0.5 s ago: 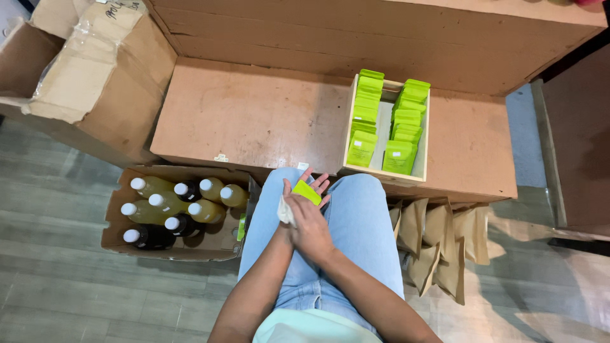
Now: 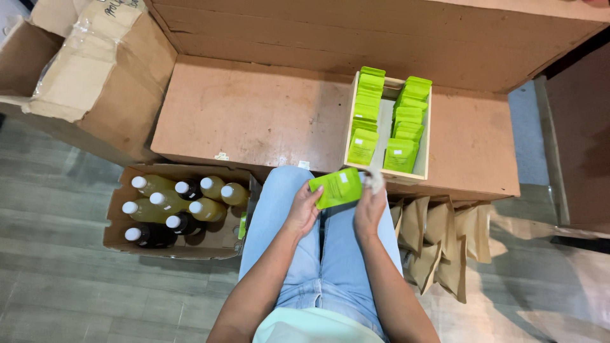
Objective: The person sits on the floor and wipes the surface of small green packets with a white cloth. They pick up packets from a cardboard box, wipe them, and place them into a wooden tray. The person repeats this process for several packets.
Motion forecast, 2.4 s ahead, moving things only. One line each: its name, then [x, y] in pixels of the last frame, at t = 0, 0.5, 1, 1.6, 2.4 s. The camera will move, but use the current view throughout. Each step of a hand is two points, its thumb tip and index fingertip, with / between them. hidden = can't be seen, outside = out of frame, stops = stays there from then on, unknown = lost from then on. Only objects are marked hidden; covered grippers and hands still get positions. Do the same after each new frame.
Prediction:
small green packet: [335, 188] [343, 180] [328, 186] [333, 187] [338, 173]
white cloth: [376, 179] [307, 188] [347, 173] [359, 178] [379, 184]
left hand: [324, 187]/[322, 178] [327, 193]/[327, 175] [324, 192]/[323, 171] [328, 193]/[328, 184] [337, 179]/[334, 171]
right hand: [368, 180]/[371, 169] [314, 190]/[309, 175] [356, 176]/[353, 161] [368, 177]/[366, 165] [385, 174]/[386, 162]

